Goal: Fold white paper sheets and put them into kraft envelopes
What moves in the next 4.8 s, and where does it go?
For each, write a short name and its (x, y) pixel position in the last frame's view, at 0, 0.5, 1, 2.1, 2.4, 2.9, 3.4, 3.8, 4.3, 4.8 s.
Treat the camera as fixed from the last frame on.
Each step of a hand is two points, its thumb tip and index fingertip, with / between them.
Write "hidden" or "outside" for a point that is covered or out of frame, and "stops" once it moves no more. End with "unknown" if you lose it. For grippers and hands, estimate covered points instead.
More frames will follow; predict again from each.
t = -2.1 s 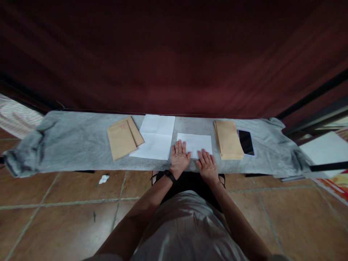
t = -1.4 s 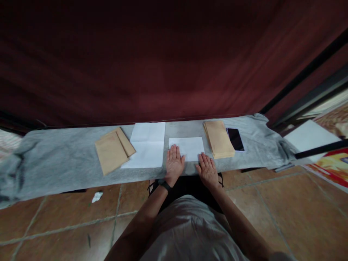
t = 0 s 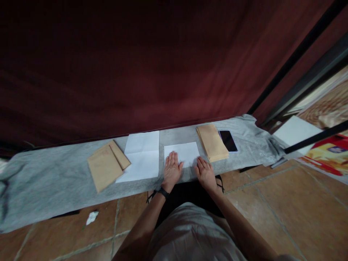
folded white paper sheet: (182, 155) (181, 155) (178, 151) (182, 163) stops
left hand: (182, 163)/(176, 154) (179, 169)/(174, 159) (166, 171)/(165, 160) (175, 169)/(174, 159) (170, 193)/(175, 180) (176, 181)/(181, 171) (174, 181)/(181, 171) (176, 178)/(181, 170) (184, 180)/(184, 169) (185, 158)/(184, 149)
right hand: (195, 167)/(196, 159) (196, 157)/(196, 159) (194, 153)/(190, 151) (193, 180)/(185, 175) (193, 180)/(185, 175) (192, 181)/(185, 174) (183, 160)/(179, 152) (188, 158)/(183, 150) (197, 178)/(188, 171) (197, 179)/(187, 172)

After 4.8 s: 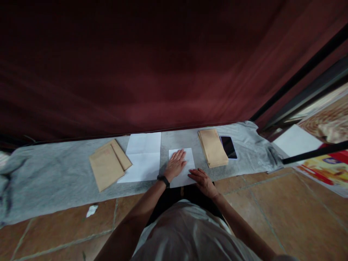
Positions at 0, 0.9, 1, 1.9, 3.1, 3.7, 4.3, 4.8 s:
folded white paper sheet: (182, 166) (182, 166) (181, 167) (182, 166) (183, 163) (181, 159) stops
right hand: (196, 183)/(188, 176) (195, 182)/(188, 176) (195, 182)/(188, 176) (187, 177)/(181, 170) (196, 185)/(193, 173) (194, 175)/(186, 169) stops

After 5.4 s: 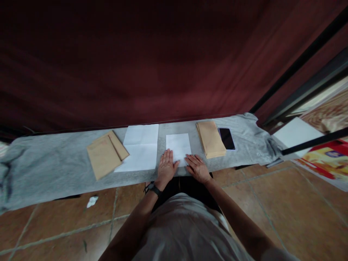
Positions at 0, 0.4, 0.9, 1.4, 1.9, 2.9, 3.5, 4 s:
left hand: (178, 162)/(172, 152) (180, 167)/(179, 156) (179, 168)/(178, 156) (177, 165)/(183, 159) (176, 173)/(179, 171) (171, 164)/(173, 164) (171, 160)/(171, 162) (170, 156)/(169, 156)
right hand: (187, 167)/(184, 159) (188, 169)/(185, 159) (190, 168)/(187, 160) (190, 166)/(186, 161) (194, 168)/(189, 166) (192, 164)/(189, 162) (194, 159)/(193, 159) (193, 156)/(193, 153)

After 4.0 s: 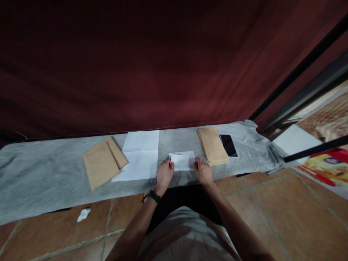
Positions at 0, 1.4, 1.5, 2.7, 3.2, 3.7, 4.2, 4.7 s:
left hand: (171, 163)/(171, 164) (182, 164)/(180, 157) (186, 167)/(184, 157) (198, 167)/(198, 159) (187, 159)/(187, 150) (184, 174)/(185, 164) (185, 175)/(186, 164) (194, 169)/(195, 162)
right hand: (195, 164)/(195, 160) (186, 164)/(187, 155) (187, 165)/(187, 155) (189, 179)/(187, 169) (188, 178)/(187, 167) (189, 176)/(186, 168) (189, 160)/(188, 152) (191, 180)/(187, 171)

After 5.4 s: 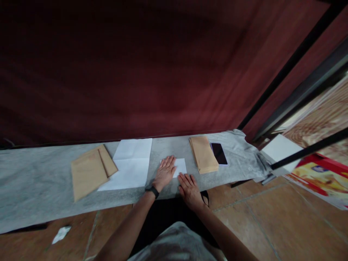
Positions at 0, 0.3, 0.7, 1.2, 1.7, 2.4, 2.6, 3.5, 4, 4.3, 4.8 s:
left hand: (175, 168)/(176, 159) (165, 172)/(163, 162) (175, 186)/(176, 174) (177, 187)/(176, 174) (174, 184)/(175, 173) (163, 170)/(161, 163) (165, 170)/(162, 163) (164, 174)/(160, 162) (161, 173)/(162, 165) (184, 176)/(182, 166) (170, 173)/(166, 163)
right hand: (180, 188)/(177, 177) (180, 187)/(177, 177) (177, 183)/(174, 174) (178, 171)/(177, 161) (178, 184)/(177, 173) (178, 184)/(177, 173) (174, 181)/(176, 171) (188, 170)/(187, 167) (176, 186)/(174, 175) stops

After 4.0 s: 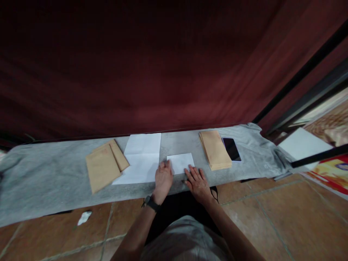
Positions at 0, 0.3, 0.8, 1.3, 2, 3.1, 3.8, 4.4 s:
left hand: (171, 169)/(172, 161) (196, 172)/(193, 162) (181, 169)/(176, 159) (181, 177)/(179, 166) (182, 178)/(182, 166) (190, 171)/(189, 162) (190, 169)/(187, 159) (180, 182)/(175, 169)
right hand: (187, 182)/(185, 171) (189, 183)/(185, 171) (188, 181)/(185, 171) (188, 180)/(185, 170) (185, 166)/(186, 156) (188, 179)/(187, 169) stops

